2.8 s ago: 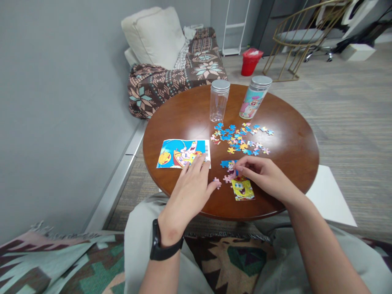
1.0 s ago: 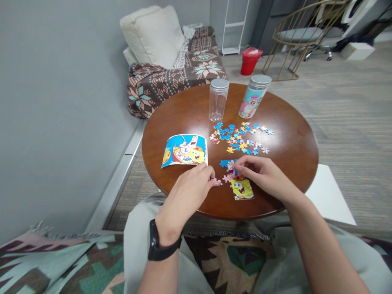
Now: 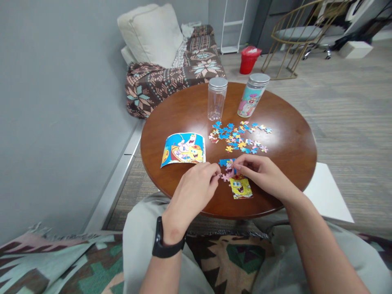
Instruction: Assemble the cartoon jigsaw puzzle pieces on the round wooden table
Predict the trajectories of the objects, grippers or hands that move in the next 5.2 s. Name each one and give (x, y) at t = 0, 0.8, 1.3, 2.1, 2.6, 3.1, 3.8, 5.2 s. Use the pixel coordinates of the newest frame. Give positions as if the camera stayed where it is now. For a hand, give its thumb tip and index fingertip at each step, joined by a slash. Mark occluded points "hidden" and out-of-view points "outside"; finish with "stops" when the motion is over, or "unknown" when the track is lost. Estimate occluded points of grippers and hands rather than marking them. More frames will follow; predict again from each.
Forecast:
blue and pink jigsaw piece: (235, 171) (236, 170) (236, 171) (235, 171) (235, 170) (237, 168) (235, 172) (255, 151)
left hand: (217, 176)/(221, 179) (221, 180)/(221, 181) (221, 179)/(224, 183) (210, 171)/(216, 162) (210, 169)/(217, 166) (217, 179)/(218, 171) (218, 179)/(219, 177) (215, 174)/(217, 172)
right hand: (232, 166)/(232, 172) (232, 166)/(232, 172) (232, 166)/(231, 172) (232, 166)/(232, 172) (233, 165)/(233, 170) (235, 165)/(236, 169) (232, 169)/(232, 174) (257, 150)/(254, 153)

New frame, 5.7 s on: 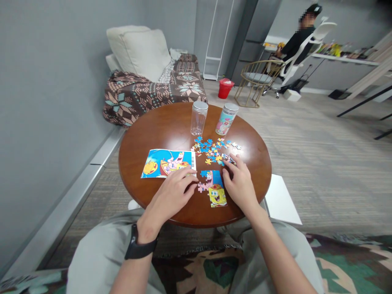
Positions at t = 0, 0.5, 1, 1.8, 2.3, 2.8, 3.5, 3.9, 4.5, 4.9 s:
left hand: (194, 183)/(198, 183) (193, 183)/(198, 182) (193, 183)/(198, 181) (187, 176)/(190, 167) (187, 160)/(186, 155) (189, 156)/(192, 152) (191, 159)/(195, 158) (191, 158)/(198, 161) (195, 157)/(199, 158) (195, 160)/(198, 161)
right hand: (225, 169)/(220, 162) (222, 170)/(219, 161) (228, 170)/(225, 158) (223, 169)/(218, 162) (223, 169)/(215, 161) (221, 171)/(212, 159) (222, 169)/(213, 166) (220, 170)/(212, 164) (222, 168)/(214, 165) (226, 168)/(220, 165)

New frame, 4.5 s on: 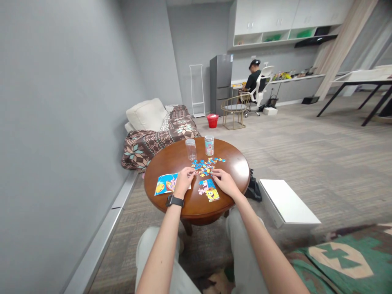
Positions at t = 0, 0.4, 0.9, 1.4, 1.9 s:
right hand: (213, 176)/(208, 175) (217, 175)/(212, 174) (217, 173)/(215, 171) (218, 171)/(215, 170) (214, 172)/(220, 174)

